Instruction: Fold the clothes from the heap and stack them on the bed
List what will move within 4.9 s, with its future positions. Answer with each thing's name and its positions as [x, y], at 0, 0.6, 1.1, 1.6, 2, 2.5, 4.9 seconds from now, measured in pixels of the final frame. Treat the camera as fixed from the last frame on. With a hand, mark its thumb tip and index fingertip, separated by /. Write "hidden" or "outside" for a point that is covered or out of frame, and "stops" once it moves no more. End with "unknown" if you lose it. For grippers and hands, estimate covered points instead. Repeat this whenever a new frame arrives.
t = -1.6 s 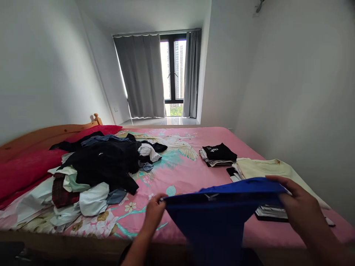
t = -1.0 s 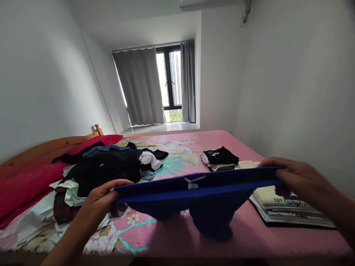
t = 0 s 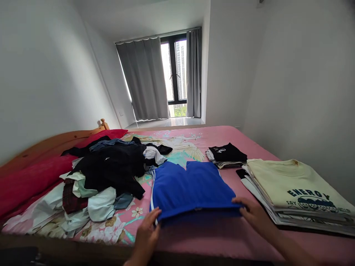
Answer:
blue shorts with white side stripes: [193, 190] [193, 207] [194, 207] [193, 208] [193, 206] [199, 223] [229, 241]
left hand: [160, 221]/[162, 210] [166, 258]/[168, 241] [157, 255]/[167, 238] [151, 261]/[165, 242] [155, 251]/[163, 236] [159, 208]/[162, 213] [185, 218]/[189, 210]
right hand: [242, 208]/[233, 202] [244, 248]/[235, 229] [244, 245]/[234, 230] [245, 249]/[234, 229] [244, 238]/[236, 228] [234, 200]/[230, 200] unknown

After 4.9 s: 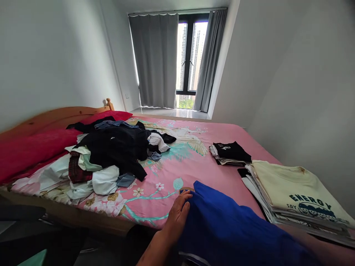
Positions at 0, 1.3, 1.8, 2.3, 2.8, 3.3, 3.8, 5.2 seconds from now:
blue shorts with white side stripes: [230, 229] [260, 227] [261, 227] [218, 202] [191, 192] [189, 198] [192, 201] [211, 214]
left hand: [189, 203]/[192, 196] [185, 208]/[190, 198] [184, 212]/[185, 211] [171, 180]/[173, 179] [161, 207]/[165, 206] [161, 217]/[165, 213] [158, 222]/[162, 217] [223, 206]/[218, 190]

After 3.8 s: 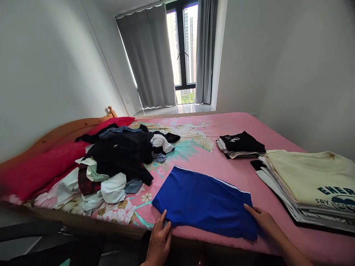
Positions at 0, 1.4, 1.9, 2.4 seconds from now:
blue shorts with white side stripes: [202, 203] [225, 217] [192, 206] [190, 206]
left hand: [169, 229]/[172, 223] [236, 207]/[229, 189] [206, 216]/[211, 210] [189, 224]/[194, 227]
right hand: [244, 205]/[245, 212] [278, 218]/[271, 210] [203, 184]/[211, 180] [210, 193]/[210, 191]

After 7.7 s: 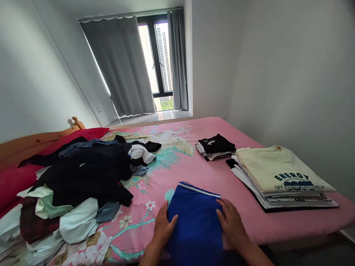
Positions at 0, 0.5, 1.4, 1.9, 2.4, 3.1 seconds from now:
blue shorts with white side stripes: [195, 223] [192, 226] [166, 178] [181, 197] [184, 206] [184, 206]
left hand: [174, 215]/[167, 201] [164, 235]/[161, 229] [147, 182]/[148, 182] [162, 232]/[170, 222] [174, 238]/[183, 225] [168, 251]/[177, 231]
right hand: [217, 210]/[216, 201] [186, 190]/[177, 188] [186, 155]/[182, 153] [213, 204]/[204, 200] [201, 217]/[193, 210] [205, 241]/[185, 221]

